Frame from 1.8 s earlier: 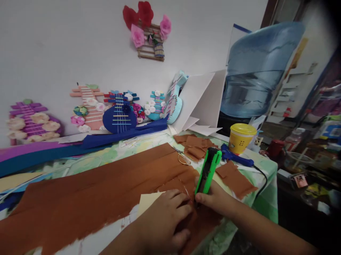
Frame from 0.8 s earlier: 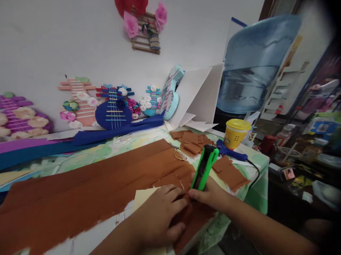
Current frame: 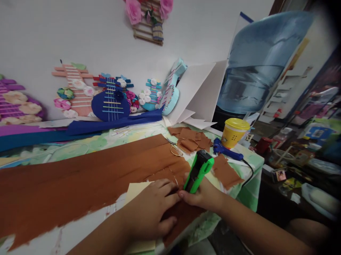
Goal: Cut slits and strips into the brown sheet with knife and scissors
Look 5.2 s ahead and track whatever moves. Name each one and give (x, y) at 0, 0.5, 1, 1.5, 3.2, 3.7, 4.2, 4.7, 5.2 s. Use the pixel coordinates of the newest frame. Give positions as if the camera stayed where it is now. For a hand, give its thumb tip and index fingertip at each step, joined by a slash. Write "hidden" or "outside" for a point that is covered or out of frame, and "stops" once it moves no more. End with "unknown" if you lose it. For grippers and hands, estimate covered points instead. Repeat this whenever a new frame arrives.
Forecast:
green utility knife: (197, 174) (204, 164) (207, 163) (202, 164) (201, 146) (197, 140) (202, 144) stops
gold-handled scissors: (174, 148) (174, 148) (174, 148) (174, 148) (174, 148) (174, 148) (173, 148) (172, 143) (181, 134)
pale yellow card: (136, 194) (136, 194) (136, 194) (117, 250) outside outside outside stops
left hand: (172, 222)/(185, 201) (176, 226)/(188, 202) (177, 234)/(187, 203) (148, 244)/(164, 208) outside/(58, 251) (73, 249)/(88, 226) unknown
right hand: (179, 194)/(190, 194) (186, 179)/(191, 183) (190, 173)/(189, 175) (189, 174)/(189, 180) (204, 154)/(211, 156) (198, 141)/(206, 142) (174, 148)/(177, 145) (172, 143)/(176, 140) (179, 129)/(181, 132)

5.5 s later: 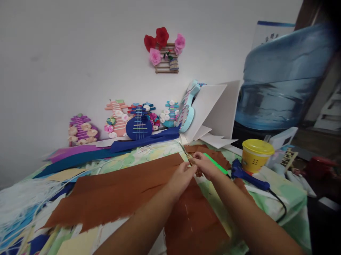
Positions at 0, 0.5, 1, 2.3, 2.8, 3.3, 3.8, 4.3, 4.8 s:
gold-handled scissors: (190, 160) (189, 163) (175, 187) (187, 201) (193, 213) outside (203, 250) (200, 225) (196, 214)
left hand: (197, 167)/(195, 166) (191, 163)/(191, 164) (173, 178)/(177, 185) outside/(193, 254) outside outside outside outside/(195, 254) (182, 253)/(188, 252)
right hand: (190, 159)/(194, 159) (198, 160)/(201, 159) (206, 163)/(204, 156) (183, 168)/(180, 177) (196, 194)/(183, 189) outside/(182, 214) (219, 251)/(196, 214) (198, 204)/(196, 206) (189, 189)/(193, 202)

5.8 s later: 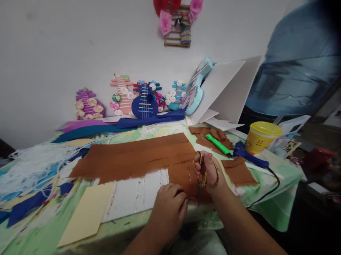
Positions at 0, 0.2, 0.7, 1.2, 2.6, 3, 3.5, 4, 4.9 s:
gold-handled scissors: (204, 176) (203, 176) (205, 178) (209, 185) (204, 146) (182, 158) (182, 157) (174, 163) (179, 159)
left hand: (186, 199)/(189, 200) (186, 200)/(190, 201) (188, 204)/(191, 207) (187, 212)/(193, 211) (185, 208)/(191, 209) (188, 208)/(190, 208) (187, 208)/(190, 210) (188, 211)/(187, 217) (189, 205)/(190, 213)
right hand: (207, 152)/(196, 161) (209, 153)/(197, 162) (207, 153)/(201, 164) (223, 170)/(206, 164) (197, 146)/(203, 148) (177, 164)/(182, 152) (176, 163)/(181, 157) (168, 168)/(174, 155) (175, 160)/(180, 153)

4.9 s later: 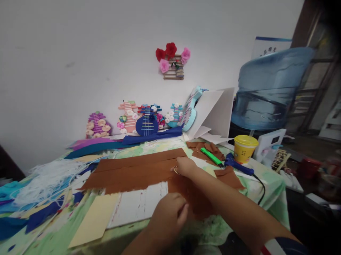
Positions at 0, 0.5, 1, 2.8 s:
gold-handled scissors: (176, 169) (179, 165) (186, 156) (193, 137)
left hand: (184, 204)/(185, 212) (194, 218)/(184, 188) (190, 222)/(190, 193) (178, 210)/(181, 211)
right hand: (173, 170)/(178, 165) (179, 162)/(179, 159) (182, 155)/(184, 153) (193, 139)/(196, 137)

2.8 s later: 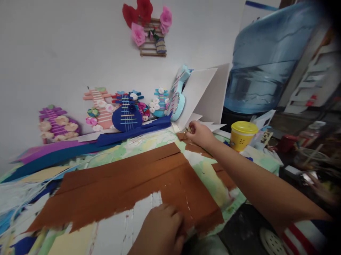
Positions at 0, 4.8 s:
gold-handled scissors: (186, 131) (210, 246)
left hand: (179, 234)/(183, 233) (174, 242)/(181, 230)
right hand: (187, 134)/(189, 130) (204, 242)/outside

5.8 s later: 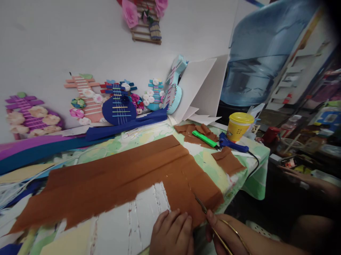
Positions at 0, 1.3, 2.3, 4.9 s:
gold-handled scissors: (216, 225) (212, 211) (208, 204) (223, 213)
left hand: (187, 228)/(193, 219) (184, 230)/(191, 221) (183, 229)/(191, 221) (177, 228)/(182, 216)
right hand: (205, 207)/(204, 242) (202, 192)/(213, 242) (195, 186)/(207, 218) (206, 192)/(216, 231)

